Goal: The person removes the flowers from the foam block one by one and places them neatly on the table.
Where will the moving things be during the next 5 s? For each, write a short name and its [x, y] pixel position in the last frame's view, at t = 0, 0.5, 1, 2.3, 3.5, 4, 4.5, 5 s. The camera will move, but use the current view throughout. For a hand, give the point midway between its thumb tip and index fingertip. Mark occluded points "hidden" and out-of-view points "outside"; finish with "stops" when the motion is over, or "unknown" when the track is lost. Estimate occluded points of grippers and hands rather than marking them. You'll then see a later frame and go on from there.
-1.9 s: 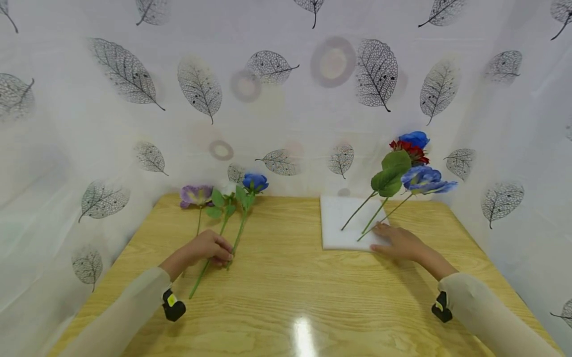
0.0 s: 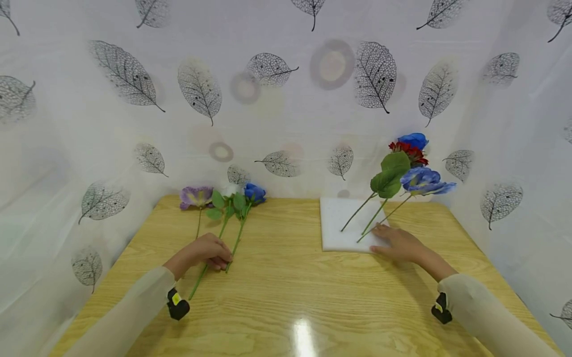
left hand: [232, 259] [232, 259] [232, 258] [304, 224] [345, 229] stops

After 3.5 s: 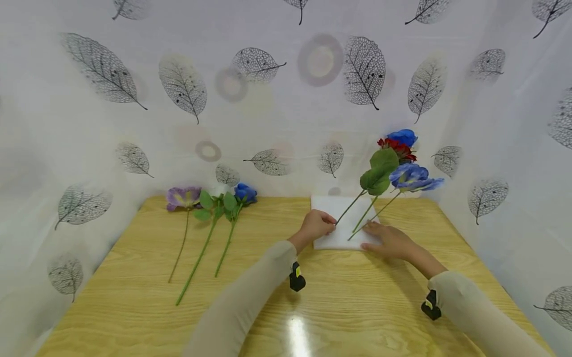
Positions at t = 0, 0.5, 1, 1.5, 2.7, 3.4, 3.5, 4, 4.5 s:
red flower with broad leaves: [374, 180] [374, 180] [375, 180] [375, 180] [364, 172] [344, 161] [345, 163] [329, 171] [312, 179]
left hand: [336, 227] [336, 228] [337, 227] [337, 226] [336, 224] [325, 214] [322, 214] [302, 223] [279, 232]

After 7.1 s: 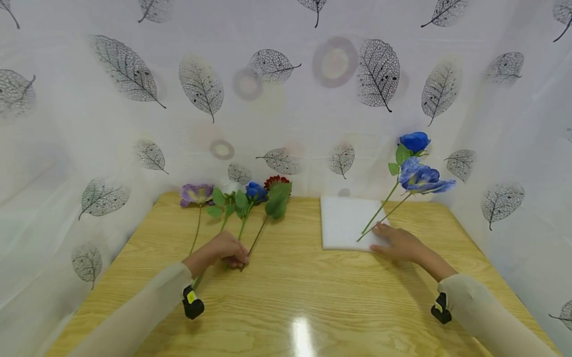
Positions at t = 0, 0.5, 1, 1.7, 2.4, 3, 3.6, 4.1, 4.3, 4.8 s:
red flower with broad leaves: [271, 210] [265, 213] [268, 214] [259, 215] [263, 215] stops
left hand: [248, 260] [241, 263] [242, 262] [232, 259] [234, 260] [235, 257] [248, 241] [295, 228] [315, 226] [352, 232]

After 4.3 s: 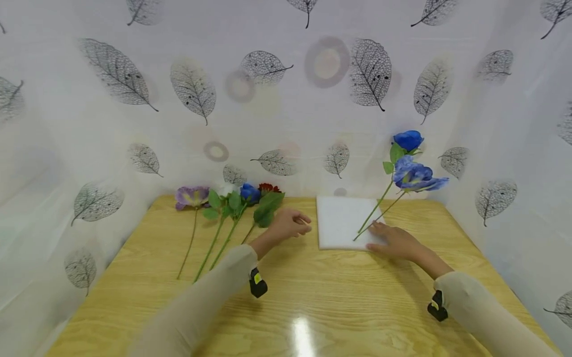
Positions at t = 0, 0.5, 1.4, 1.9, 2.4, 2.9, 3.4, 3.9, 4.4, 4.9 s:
light blue wide-petaled flower: [400, 194] [400, 194] [400, 195] [399, 194] [395, 195] [388, 190] [387, 188] [389, 185] [389, 184] [379, 183]
left hand: [311, 226] [348, 231] [358, 237] [358, 239] [358, 239] [357, 238] [358, 237] [359, 235] [358, 232] [344, 231]

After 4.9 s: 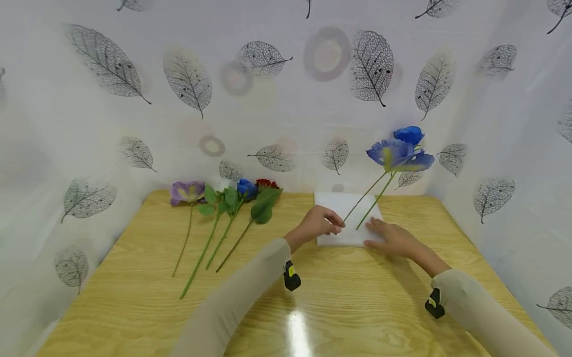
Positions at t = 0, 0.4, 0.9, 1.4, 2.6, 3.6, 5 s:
light blue wide-petaled flower: [378, 180] [360, 182] [325, 181] [302, 183] [295, 206] [286, 213] [279, 213]
left hand: [343, 228] [325, 231] [296, 233] [279, 237] [271, 253] [264, 258] [248, 253]

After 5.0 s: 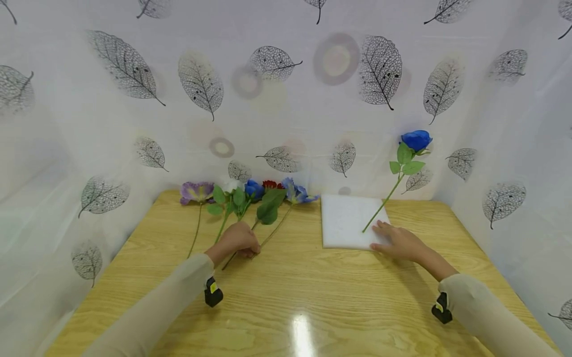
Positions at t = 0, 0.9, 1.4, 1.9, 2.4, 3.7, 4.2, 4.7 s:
left hand: [256, 252] [252, 250] [254, 250] [257, 246] [271, 238] [362, 225] [366, 227] [367, 228]

